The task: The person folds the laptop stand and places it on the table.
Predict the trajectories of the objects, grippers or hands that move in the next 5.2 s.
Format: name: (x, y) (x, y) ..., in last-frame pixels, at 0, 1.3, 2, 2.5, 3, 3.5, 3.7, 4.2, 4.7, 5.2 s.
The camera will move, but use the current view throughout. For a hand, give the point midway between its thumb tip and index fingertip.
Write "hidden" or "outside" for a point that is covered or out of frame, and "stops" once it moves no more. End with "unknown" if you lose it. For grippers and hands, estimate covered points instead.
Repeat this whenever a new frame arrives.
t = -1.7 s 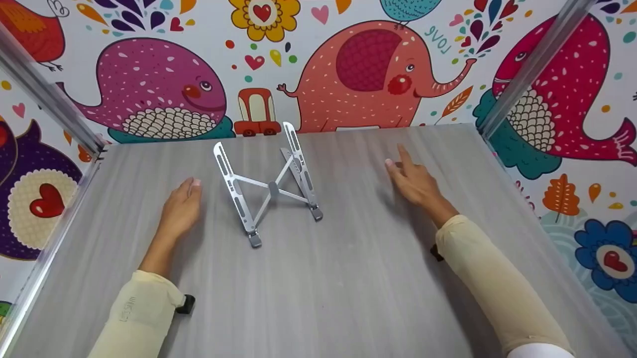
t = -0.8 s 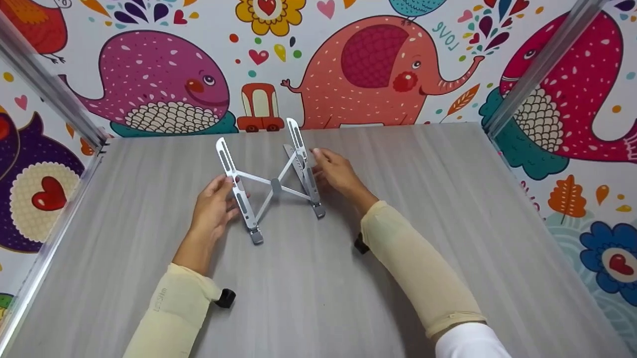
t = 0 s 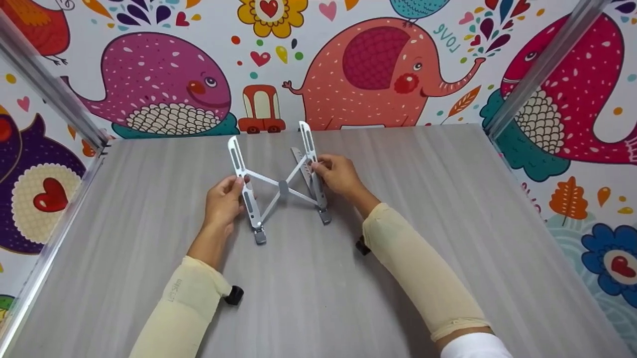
silver folding laptop stand: (283, 188) (339, 191) (340, 190) (339, 190) (339, 189) (338, 188) (337, 187) (329, 182) stops
left hand: (245, 182) (302, 182) (303, 182) (305, 181) (306, 180) (307, 179) (308, 179) (313, 178) (322, 174) (328, 175)
right hand: (311, 169) (370, 177) (369, 178) (368, 178) (367, 179) (364, 178) (362, 178) (343, 181) (331, 182) (335, 183)

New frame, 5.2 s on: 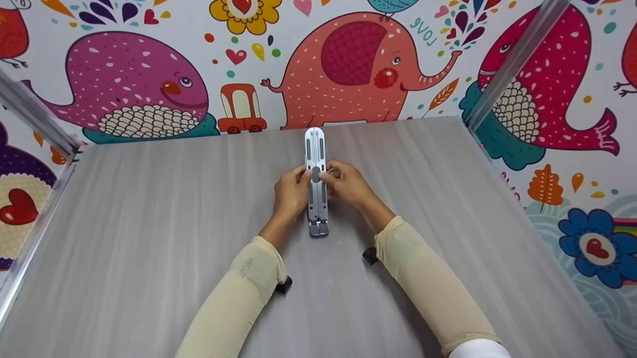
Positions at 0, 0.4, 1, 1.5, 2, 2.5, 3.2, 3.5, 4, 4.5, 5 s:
left hand: (311, 173) (310, 174) (311, 184) (317, 210) (313, 211) (313, 210) (310, 210) (308, 210) (297, 203) (293, 209) (288, 222)
right hand: (319, 181) (319, 180) (319, 176) (315, 134) (306, 136) (307, 137) (322, 140) (333, 142) (340, 148) (352, 136) (348, 174)

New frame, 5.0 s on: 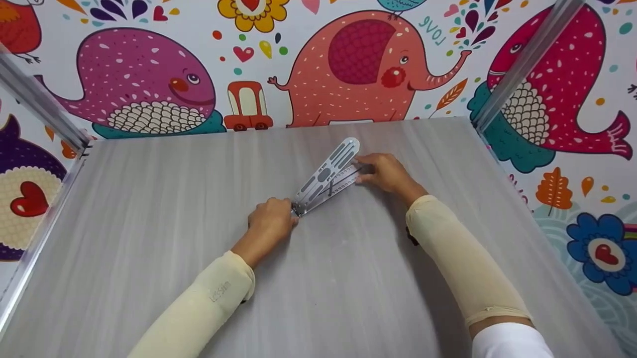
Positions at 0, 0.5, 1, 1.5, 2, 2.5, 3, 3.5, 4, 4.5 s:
left hand: (292, 220) (290, 224) (289, 221) (280, 205) (277, 191) (278, 189) (306, 181) (312, 177) stops
right hand: (353, 174) (354, 178) (355, 181) (361, 196) (365, 207) (364, 212) (360, 194) (354, 200) (355, 207) (352, 219)

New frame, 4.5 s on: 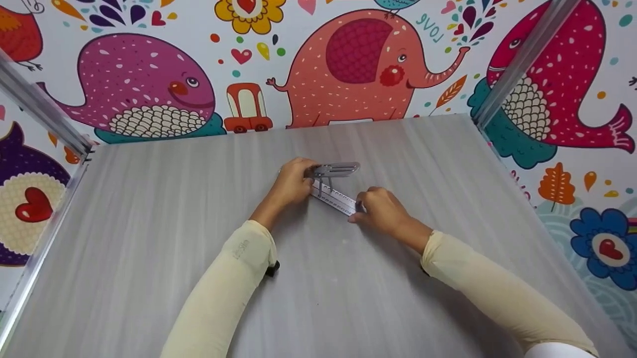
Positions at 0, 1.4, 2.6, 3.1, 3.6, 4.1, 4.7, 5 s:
silver folding laptop stand: (327, 183) (326, 195) (326, 193) (326, 192) (326, 195) stops
left hand: (315, 177) (326, 175) (310, 183) (308, 179) (307, 170) (313, 176) (332, 230) (331, 234)
right hand: (353, 218) (329, 238) (340, 182) (336, 179) (327, 180) (327, 196) (331, 228) (332, 232)

